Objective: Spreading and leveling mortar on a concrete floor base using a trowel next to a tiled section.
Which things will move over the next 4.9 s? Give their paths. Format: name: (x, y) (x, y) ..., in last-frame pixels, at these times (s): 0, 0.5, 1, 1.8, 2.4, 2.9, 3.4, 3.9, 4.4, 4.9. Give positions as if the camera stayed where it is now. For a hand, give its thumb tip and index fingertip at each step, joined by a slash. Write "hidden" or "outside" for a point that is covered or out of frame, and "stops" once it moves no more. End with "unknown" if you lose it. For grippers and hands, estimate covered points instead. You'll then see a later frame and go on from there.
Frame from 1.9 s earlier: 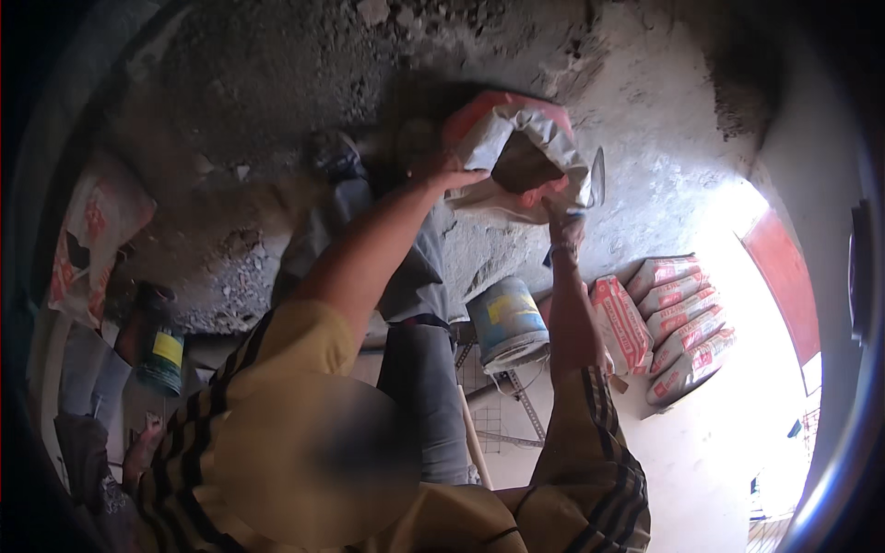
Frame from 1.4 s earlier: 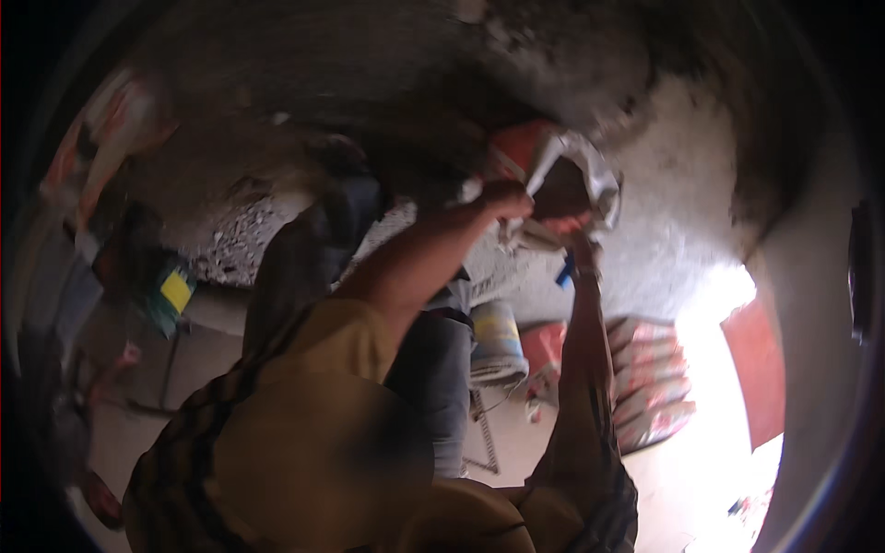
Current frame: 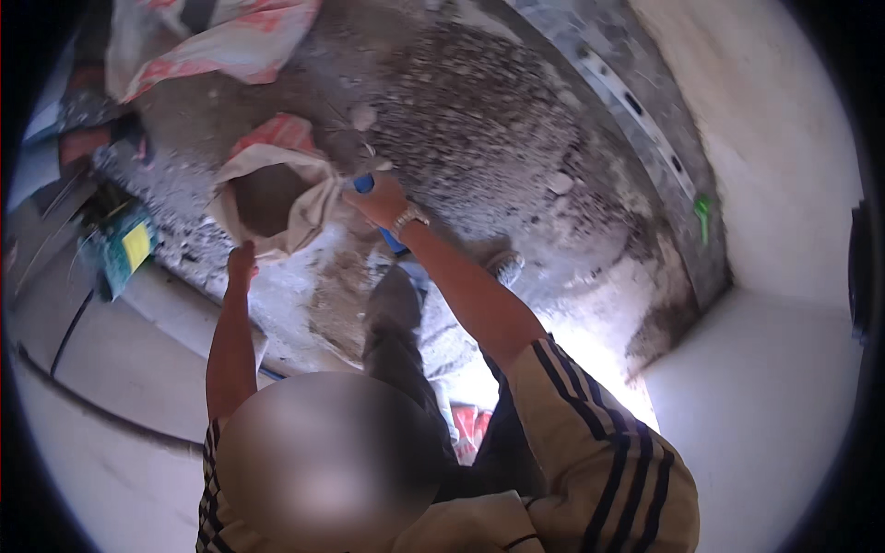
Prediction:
open red and white cement bag: (277, 191) (257, 187) stops
blue-handled trowel: (365, 173) (517, 273) (611, 304) (647, 202) (651, 246) (662, 229) (664, 221) (656, 203) (656, 199) (650, 191)
white spirit level: (639, 118) (639, 118) (639, 118) (639, 118) (639, 118) (639, 118) (638, 109) (641, 67) (652, 96) (652, 96)
left hand: (244, 252)/(243, 261) (533, 459)/(530, 450) (606, 466)/(599, 462) (661, 303)/(660, 304) (659, 291)/(659, 313) (641, 286)/(643, 286) (627, 103)/(644, 100) (640, 66)/(652, 61) (614, 280)/(611, 277) (627, 290)/(612, 289)
right hand: (338, 197)/(353, 197) (497, 275)/(497, 286) (618, 309)/(603, 300) (643, 210)/(646, 203) (645, 243)/(647, 240) (658, 236)/(662, 237) (657, 230)/(660, 233) (650, 215)/(652, 217) (650, 210)/(653, 213) (647, 199)/(652, 201)

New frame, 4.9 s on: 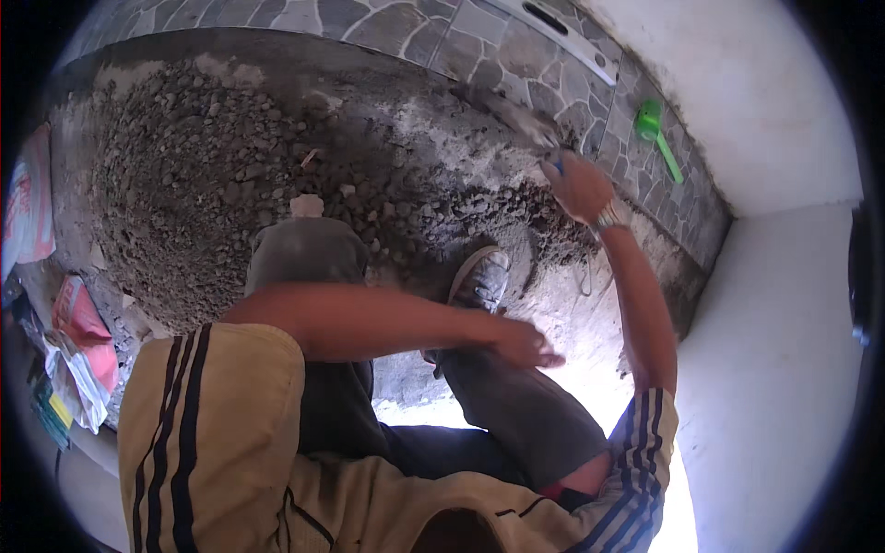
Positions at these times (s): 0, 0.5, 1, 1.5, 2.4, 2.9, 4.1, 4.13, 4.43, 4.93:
blue-handled trowel: (553, 149) (538, 125) (493, 102) (443, 80) (308, 40) (282, 48) (565, 205) (579, 210) (612, 213) (474, 91)
left hand: (558, 366)/(536, 363) (557, 377)/(540, 383) (559, 382)/(544, 380) (533, 354)/(505, 324) (544, 320)/(512, 294) (542, 305)/(515, 278) (498, 340)/(467, 315) (498, 339)/(470, 313) (499, 333)/(474, 312) (505, 341)/(473, 317)
right hand: (550, 167)/(566, 167) (524, 145)/(548, 148) (487, 122)/(511, 120) (438, 96)/(464, 90) (315, 63)/(344, 47) (287, 80)/(314, 60) (550, 230)/(560, 223) (566, 228)/(574, 225) (609, 224)/(615, 231) (464, 112)/(488, 118)

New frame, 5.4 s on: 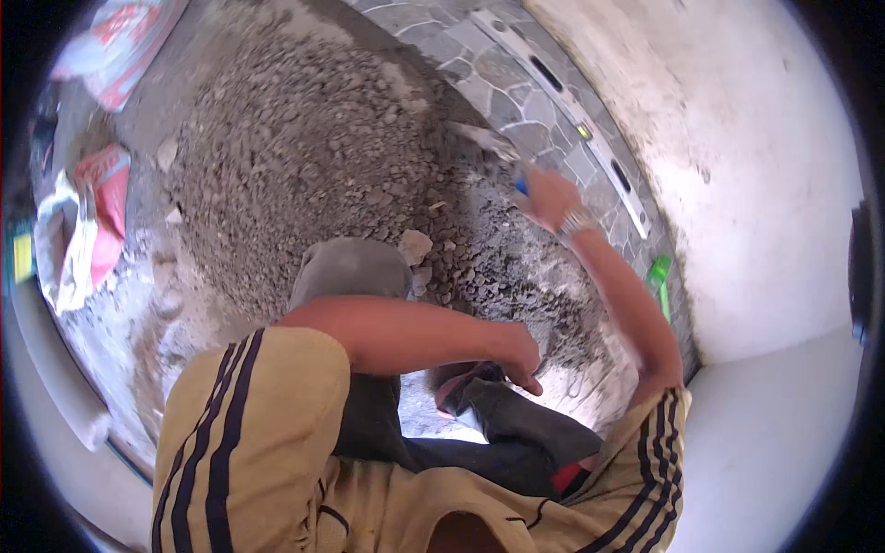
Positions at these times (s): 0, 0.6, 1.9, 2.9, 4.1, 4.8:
blue-handled trowel: (514, 166) (473, 81) (445, 64) (476, 93) (521, 147) (601, 257)
left hand: (542, 394)/(513, 370) (566, 390)/(540, 368) (567, 386)/(536, 371) (574, 390)/(553, 368) (567, 394)/(535, 372) (547, 380)/(515, 361)
right hand: (522, 192)/(528, 172) (476, 102)/(492, 110) (457, 90)/(460, 92) (484, 126)/(488, 125) (527, 178)/(532, 174) (602, 276)/(601, 269)

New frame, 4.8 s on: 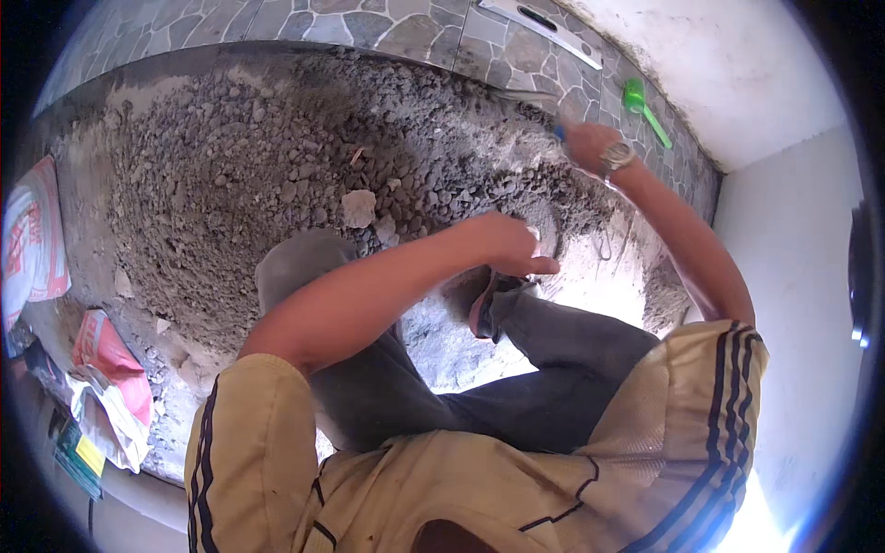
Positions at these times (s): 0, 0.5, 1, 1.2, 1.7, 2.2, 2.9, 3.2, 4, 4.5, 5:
blue-handled trowel: (550, 111) (570, 123) (591, 144) (638, 171) (537, 111) (580, 135) (640, 175) (633, 177) (561, 152) (519, 147) (488, 141)
left hand: (555, 271)/(515, 262) (554, 273)/(521, 264) (548, 275)/(524, 266) (539, 274)/(516, 263) (546, 281)/(522, 271) (538, 276)/(518, 267) (541, 274)/(521, 263) (545, 278)/(523, 269) (540, 316)/(506, 304) (542, 317)/(508, 304) (544, 310)/(506, 300)
right hand: (562, 130)/(557, 122) (591, 151)/(578, 127) (604, 172)/(600, 155) (651, 193)/(642, 170) (561, 141)/(552, 127) (600, 163)/(591, 140) (642, 192)/(643, 174) (634, 194)/(639, 181) (562, 179)/(570, 169) (529, 176)/(538, 162) (504, 166)/(514, 156)

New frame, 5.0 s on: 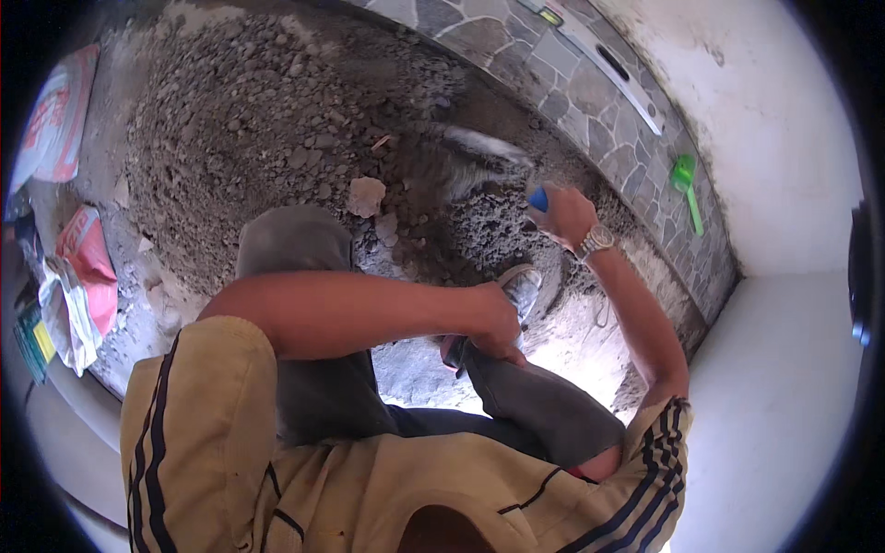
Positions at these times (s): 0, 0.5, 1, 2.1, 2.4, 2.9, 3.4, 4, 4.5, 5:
blue-handled trowel: (528, 171) (511, 139) (446, 54) (591, 198) (547, 240) (620, 245) (591, 251) (587, 297) (588, 299) (596, 275)
left hand: (523, 364)/(489, 339) (525, 362)/(493, 338) (524, 358)/(492, 332) (506, 403)/(480, 368) (495, 376)/(471, 349) (512, 361)/(491, 342) (518, 373)/(494, 352) (507, 381)/(488, 361) (505, 383)/(487, 361) (501, 374)/(484, 354)
right hand: (536, 203)/(550, 195) (515, 167)/(529, 153) (454, 90)/(468, 83) (585, 235)/(595, 224) (562, 268)/(567, 255) (611, 272)/(617, 263) (590, 280)/(592, 268) (568, 311)/(575, 309) (557, 313)/(566, 311) (565, 282)/(570, 286)

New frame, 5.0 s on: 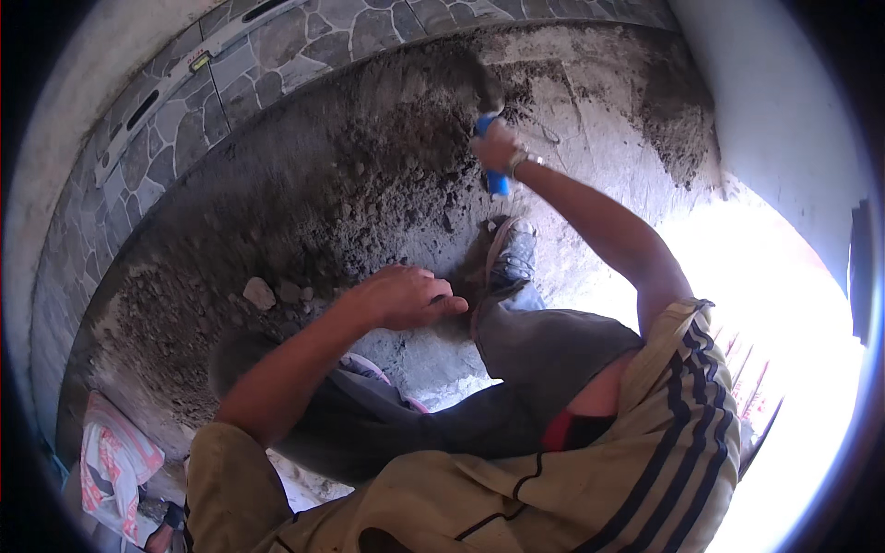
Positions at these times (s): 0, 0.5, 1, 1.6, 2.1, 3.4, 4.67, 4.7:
blue-handled trowel: (488, 113) (465, 156) (509, 150) (488, 111) (496, 115) (469, 88) (437, 138) (444, 131)
left hand: (460, 307)/(443, 298) (450, 308)/(436, 301) (454, 301)/(437, 294) (453, 296)/(430, 291) (465, 301)/(434, 296) (160, 147)/(207, 117) (145, 142)/(189, 111) (153, 135)/(197, 107)
right hand: (471, 152)/(484, 147) (464, 187)/(483, 176) (490, 180)/(510, 171) (476, 142)/(495, 134) (497, 158)/(506, 137) (482, 117)/(486, 101) (463, 184)/(454, 168) (463, 168)/(457, 151)

